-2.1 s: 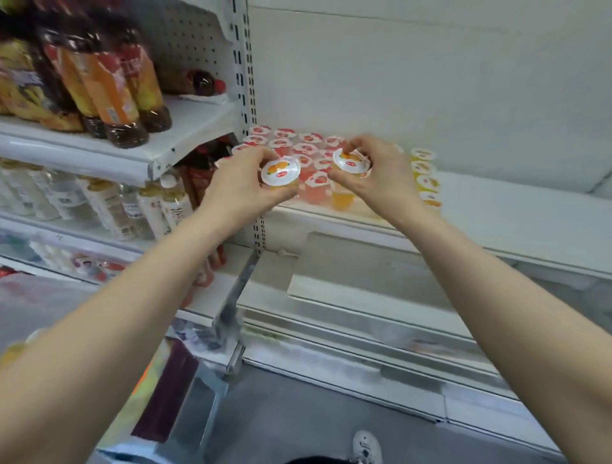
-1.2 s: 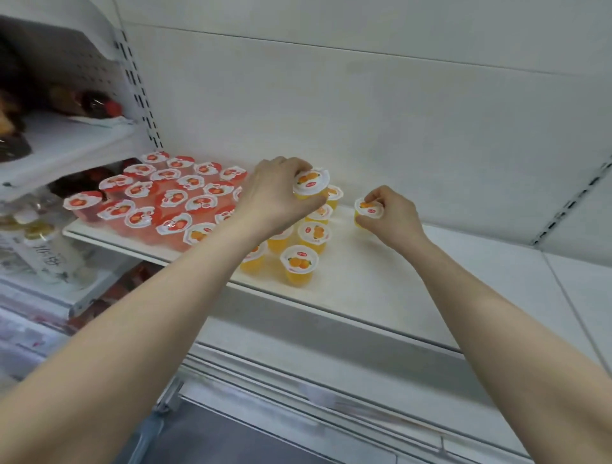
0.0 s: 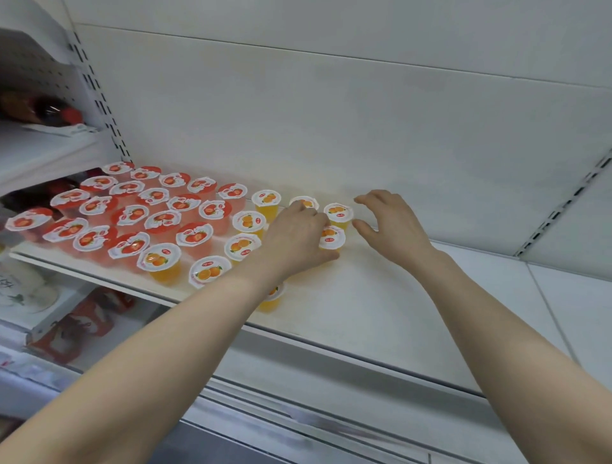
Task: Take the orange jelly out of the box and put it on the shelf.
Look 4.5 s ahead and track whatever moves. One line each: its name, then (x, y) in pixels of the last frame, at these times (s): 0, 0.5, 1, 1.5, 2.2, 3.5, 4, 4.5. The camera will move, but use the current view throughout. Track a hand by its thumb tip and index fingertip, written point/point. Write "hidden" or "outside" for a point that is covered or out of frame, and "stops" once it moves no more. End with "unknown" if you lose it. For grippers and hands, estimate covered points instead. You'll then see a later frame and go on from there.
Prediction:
left hand: (338, 251)/(324, 225) (326, 230)/(311, 205) (118, 238)/(112, 207) outside outside outside outside outside
right hand: (358, 223)/(360, 202) (345, 211)/(347, 191) (182, 235)/(192, 205) outside outside outside outside outside

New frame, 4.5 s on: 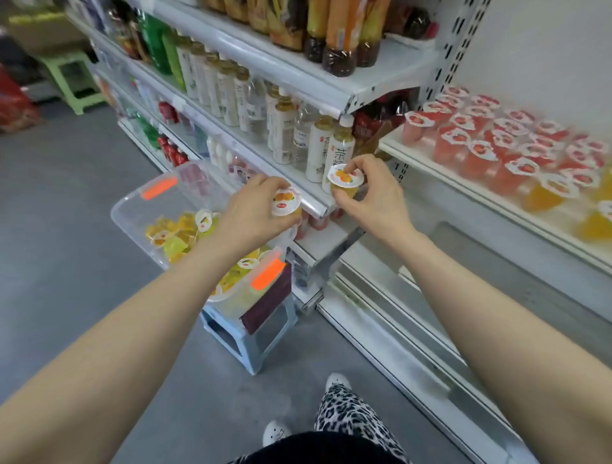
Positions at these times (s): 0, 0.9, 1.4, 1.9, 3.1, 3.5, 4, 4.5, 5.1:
orange jelly cup: (345, 180) outside outside outside hidden outside stops
orange jelly cup: (284, 203) outside outside outside outside stops
left hand: (300, 216)/(287, 189) outside outside outside outside (448, 170)/(438, 143) (221, 228)/(215, 214) (174, 242)/(172, 238) (178, 247)/(173, 239)
right hand: (337, 190)/(347, 174) outside outside outside outside (530, 182)/(522, 158) (302, 223)/(296, 206) (235, 268)/(213, 262) (218, 258)/(211, 243)

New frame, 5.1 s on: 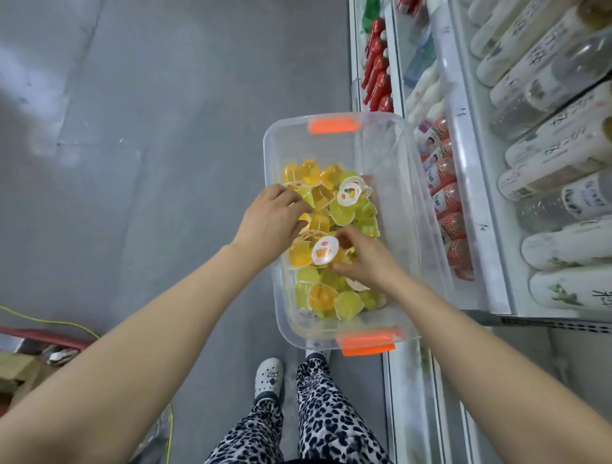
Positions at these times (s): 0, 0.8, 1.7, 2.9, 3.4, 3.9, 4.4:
orange jelly cup: (327, 251) (382, 208) (578, 428) hidden hidden hidden hidden
left hand: (301, 226)/(302, 213) (319, 234)/(339, 221) (441, 371)/(440, 300) unknown
right hand: (331, 266)/(336, 239) (371, 220)/(384, 194) (539, 423)/(601, 390) unknown

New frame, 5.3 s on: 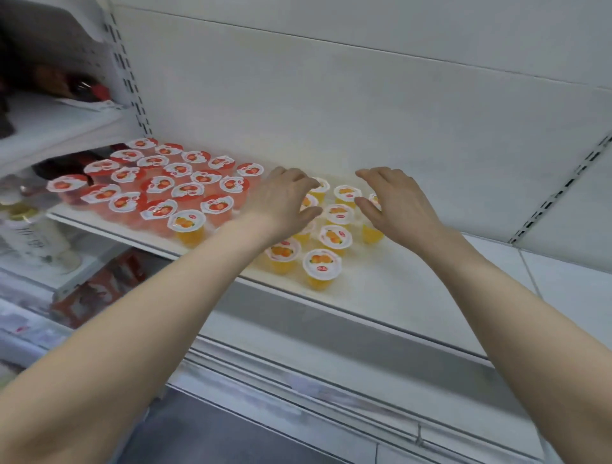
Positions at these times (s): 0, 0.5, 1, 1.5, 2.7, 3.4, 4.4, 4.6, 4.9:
orange jelly cup: hidden hidden hidden outside outside outside (201, 214) (321, 211) (396, 242)
orange jelly cup: hidden hidden hidden outside hidden outside (90, 249) (210, 242) (310, 250)
left hand: (321, 205)/(316, 180) (62, 240)/(65, 211) outside outside outside outside (135, 265)/(118, 221) (241, 258)/(224, 211) (329, 266)/(314, 219)
right hand: (360, 199)/(362, 176) (129, 235)/(141, 206) outside outside outside outside (181, 225)/(207, 204) (300, 219)/(322, 200) (380, 250)/(392, 229)

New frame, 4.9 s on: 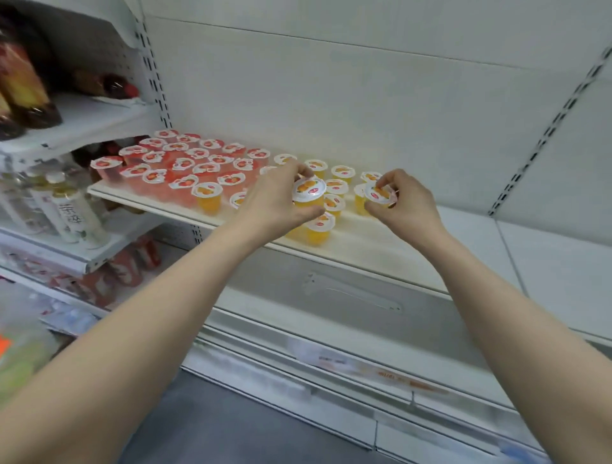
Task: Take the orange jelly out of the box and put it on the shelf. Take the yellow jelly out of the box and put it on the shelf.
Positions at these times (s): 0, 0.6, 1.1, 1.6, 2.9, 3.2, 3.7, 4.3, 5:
orange jelly cup: (380, 197) (366, 210) (369, 210) (365, 209) hidden hidden hidden hidden hidden
orange jelly cup: (309, 193) (322, 196) (360, 228) (358, 234) hidden hidden hidden hidden hidden
left hand: (324, 210)/(312, 176) (335, 211)/(321, 179) (367, 242)/(358, 208) (370, 246)/(356, 210) outside outside outside outside outside
right hand: (367, 205)/(377, 189) (357, 219)/(366, 209) (369, 219)/(367, 206) (383, 215)/(373, 203) (25, 247)/(29, 227) outside outside outside outside

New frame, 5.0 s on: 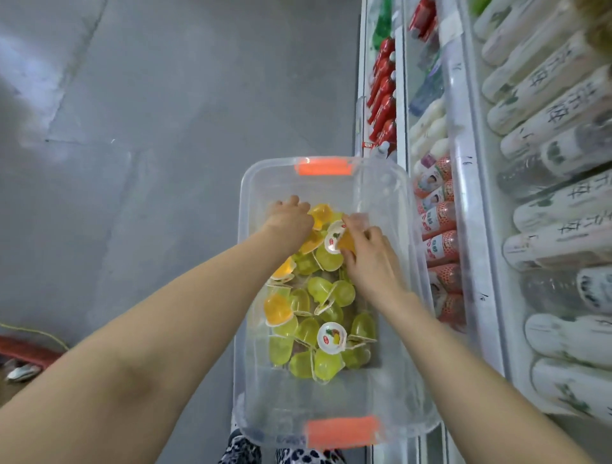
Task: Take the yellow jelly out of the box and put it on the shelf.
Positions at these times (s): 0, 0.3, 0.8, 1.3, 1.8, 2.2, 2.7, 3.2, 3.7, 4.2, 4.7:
orange jelly cup: (347, 240) (350, 246) (366, 258) outside hidden hidden hidden hidden hidden hidden hidden
orange jelly cup: hidden hidden (314, 226) (332, 397) outside hidden hidden hidden hidden hidden hidden
left hand: (297, 227)/(307, 218) (290, 225)/(301, 210) (300, 235)/(309, 209) (331, 435)/(345, 370) unknown
right hand: (345, 249)/(346, 216) (342, 253)/(352, 226) (353, 271)/(368, 248) outside unknown

